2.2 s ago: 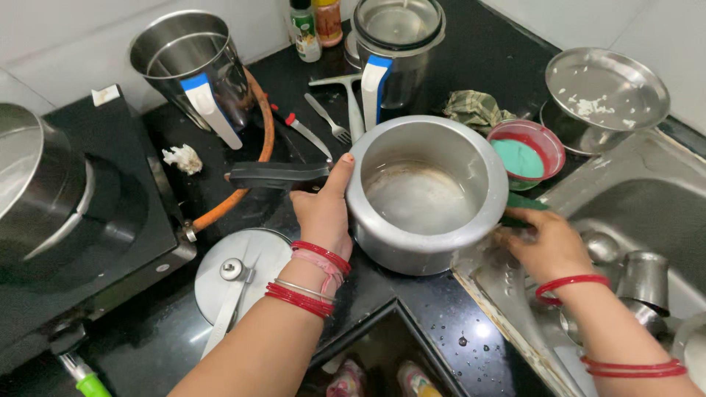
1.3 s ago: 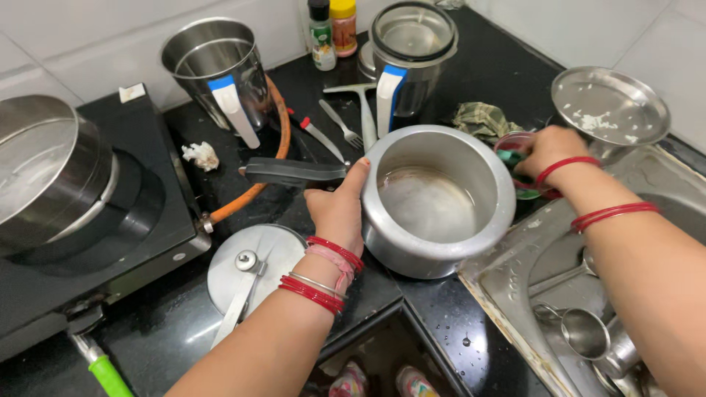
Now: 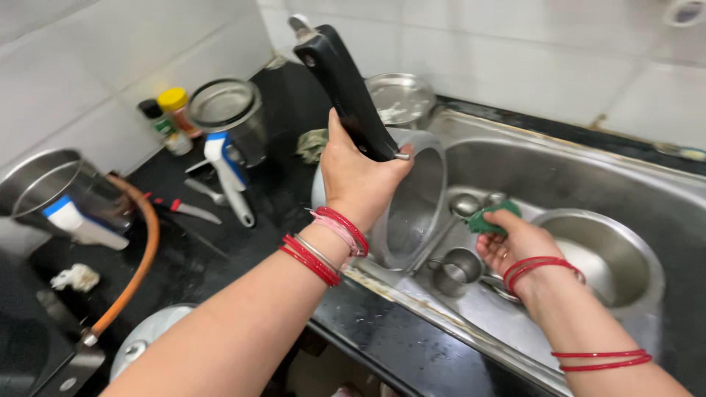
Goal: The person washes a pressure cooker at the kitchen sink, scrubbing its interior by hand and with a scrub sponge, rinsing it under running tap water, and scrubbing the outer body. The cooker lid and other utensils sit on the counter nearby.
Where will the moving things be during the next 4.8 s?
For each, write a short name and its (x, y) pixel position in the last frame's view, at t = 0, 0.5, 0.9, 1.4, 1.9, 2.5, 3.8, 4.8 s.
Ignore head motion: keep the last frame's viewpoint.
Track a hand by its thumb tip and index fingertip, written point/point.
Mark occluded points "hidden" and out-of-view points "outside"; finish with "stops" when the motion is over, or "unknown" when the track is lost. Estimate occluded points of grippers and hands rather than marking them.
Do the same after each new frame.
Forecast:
aluminium pressure cooker with black handle: (388, 201) (448, 175) (486, 157) (531, 141) (438, 184) (279, 235) (282, 240) (266, 236)
green scrub pad: (492, 216) (559, 249) (594, 261) (606, 266) (563, 241) (369, 149) hidden (274, 223)
left hand: (410, 149)/(364, 120) (523, 190)/(540, 144) (554, 202)/(598, 187) (609, 199)/(641, 191) (436, 100)/(356, 69) (213, 184)/(160, 202) (234, 188)/(177, 196) (217, 181)/(169, 185)
right hand: (489, 212)/(486, 219) (560, 245)/(554, 251) (596, 254)/(589, 263) (610, 253)/(608, 262) (564, 236)/(559, 235) (376, 162)/(378, 146) (283, 197)/(273, 195) (280, 239)/(263, 226)

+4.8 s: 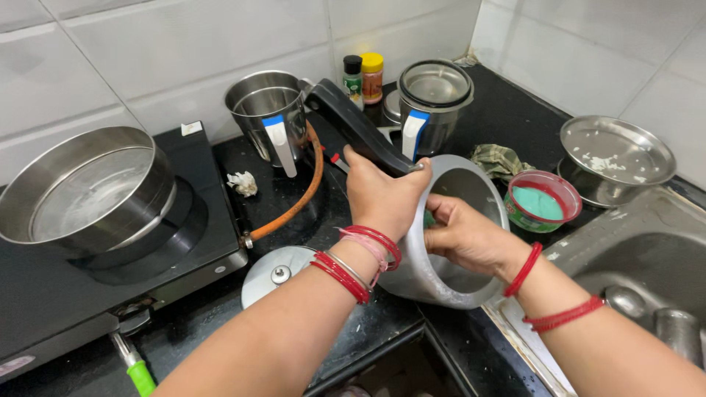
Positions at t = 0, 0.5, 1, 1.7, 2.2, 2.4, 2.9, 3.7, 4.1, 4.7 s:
aluminium pressure cooker with black handle: (447, 232) (448, 240) (447, 238) (449, 238) (449, 243) (444, 238) (455, 252) (451, 243) (448, 242) (452, 250)
left hand: (430, 161)/(376, 144) (435, 169)/(384, 148) (457, 171)/(401, 133) (445, 168)/(397, 134) (443, 176)/(393, 141) (438, 173)/(391, 138) (450, 178)/(402, 142) (451, 173)/(401, 141) (444, 172)/(396, 148) (452, 175)/(399, 136)
right hand: (428, 236)/(415, 216) (427, 218)/(417, 200) (412, 249)/(395, 231) (416, 239)/(419, 239) (412, 205)/(412, 208) (428, 257)/(422, 247) (418, 204)/(413, 205) (396, 224)/(396, 205) (386, 242)/(386, 216) (403, 218)/(406, 199)

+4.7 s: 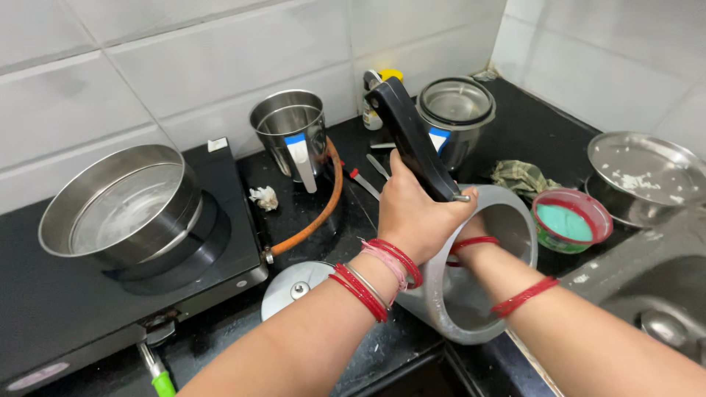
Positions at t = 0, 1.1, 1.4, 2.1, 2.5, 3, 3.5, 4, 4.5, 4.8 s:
aluminium pressure cooker with black handle: (471, 262) (464, 252) (463, 251) (465, 253) (461, 249) (461, 247) (468, 259) (466, 257) (447, 247) (453, 250)
left hand: (471, 186)/(416, 147) (460, 182)/(408, 152) (461, 178)/(410, 148) (465, 180)/(413, 144) (456, 176)/(404, 139) (455, 176)/(403, 141) (465, 184)/(411, 147) (466, 183)/(414, 147) (426, 175)/(381, 153) (432, 183)/(383, 156)
right hand: (421, 225)/(423, 206) (440, 268)/(443, 251) (411, 244)/(401, 227) (415, 233)/(409, 219) (403, 235)/(397, 211) (430, 253)/(422, 240) (425, 229)/(417, 216) (408, 236)/(395, 223) (391, 254)/(379, 241) (400, 228)/(398, 213)

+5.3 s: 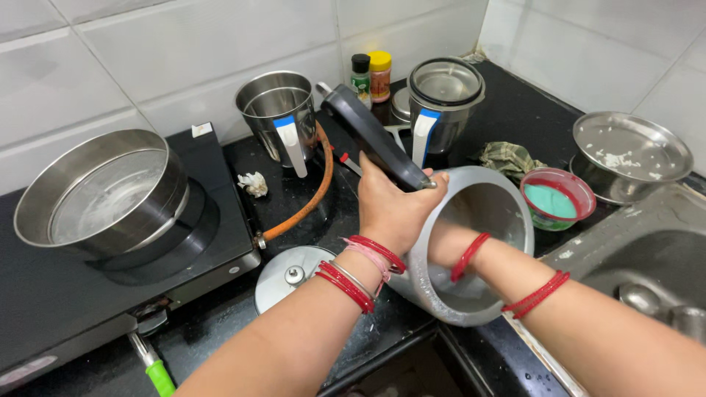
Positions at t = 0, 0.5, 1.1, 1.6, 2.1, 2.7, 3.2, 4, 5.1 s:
aluminium pressure cooker with black handle: (463, 245) (455, 234) (491, 246) (533, 241) (537, 252) (542, 256) (538, 258) (540, 251) (543, 268)
green scrub pad: hidden hidden (508, 182) hidden hidden hidden hidden hidden (591, 204)
left hand: (445, 174)/(397, 147) (422, 170)/(370, 158) (485, 172)/(416, 147) (557, 171)/(485, 124) (584, 179)/(525, 119) (581, 187)/(519, 123) (571, 190)/(505, 131) (557, 175)/(479, 128) (592, 196)/(523, 133)
right hand: (402, 243)/(393, 235) (408, 208)/(396, 195) (507, 192)/(501, 176) (495, 271)/(472, 265) (511, 253)/(513, 243) (495, 284)/(487, 271) (521, 202)/(504, 187) (496, 225)/(494, 198) (558, 201)/(550, 180)

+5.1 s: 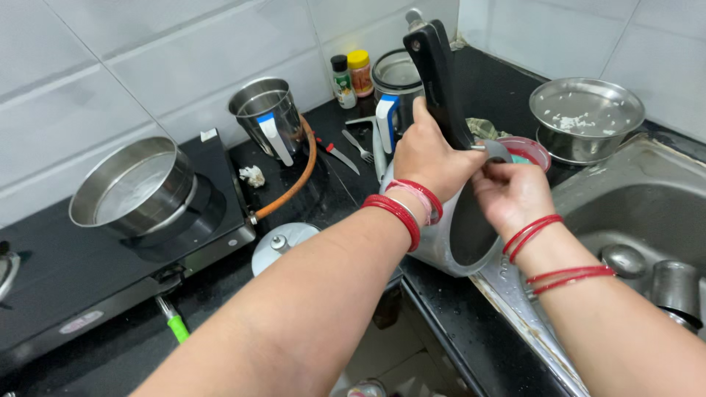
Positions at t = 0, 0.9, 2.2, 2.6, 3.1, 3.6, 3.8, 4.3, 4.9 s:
green scrub pad: (518, 161) hidden hidden (450, 189) hidden hidden hidden hidden hidden
left hand: (483, 146)/(426, 101) (455, 136)/(392, 100) (461, 145)/(407, 111) (469, 144)/(422, 104) (481, 150)/(431, 102) (475, 148)/(419, 96) (471, 144)/(413, 98) (478, 151)/(427, 101) (463, 139)/(416, 96)
right hand: (489, 161)/(483, 144) (461, 143)/(462, 133) (442, 167)/(433, 156) (449, 195)/(439, 164) (474, 248)/(468, 246) (444, 234)/(439, 227) (412, 235)/(403, 231) (430, 235)/(422, 230) (457, 221)/(460, 220)

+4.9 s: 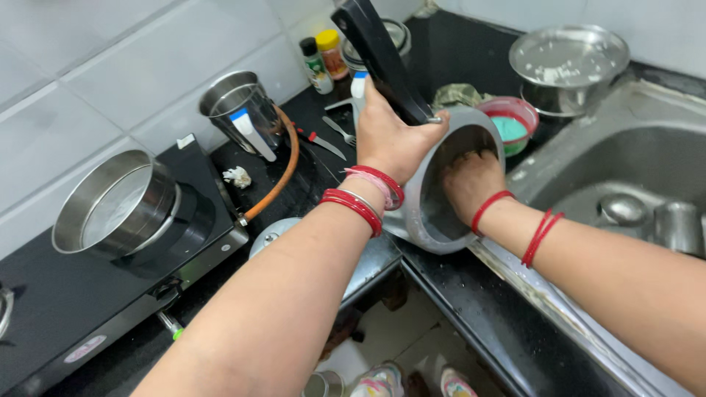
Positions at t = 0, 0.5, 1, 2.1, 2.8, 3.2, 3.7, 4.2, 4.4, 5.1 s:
aluminium pressure cooker with black handle: (448, 182) (445, 181) (427, 177) (423, 166) (417, 165) (413, 176) (399, 178) stops
left hand: (445, 114)/(391, 75) (436, 118)/(386, 92) (413, 116)/(367, 96) (404, 105)/(358, 86) (391, 105)/(347, 89) (361, 130)/(326, 128) (340, 150)/(319, 155) (337, 149)/(317, 154) (336, 147)/(313, 150) (338, 146)/(319, 153)
right hand: (455, 199)/(458, 197) (431, 206)/(432, 194) (405, 160)/(407, 155) (418, 186)/(411, 180) (387, 210)/(375, 197) (370, 199)/(371, 196) (420, 226)/(416, 219) (435, 220)/(433, 209) (380, 192)/(386, 185) (421, 227)/(415, 224)

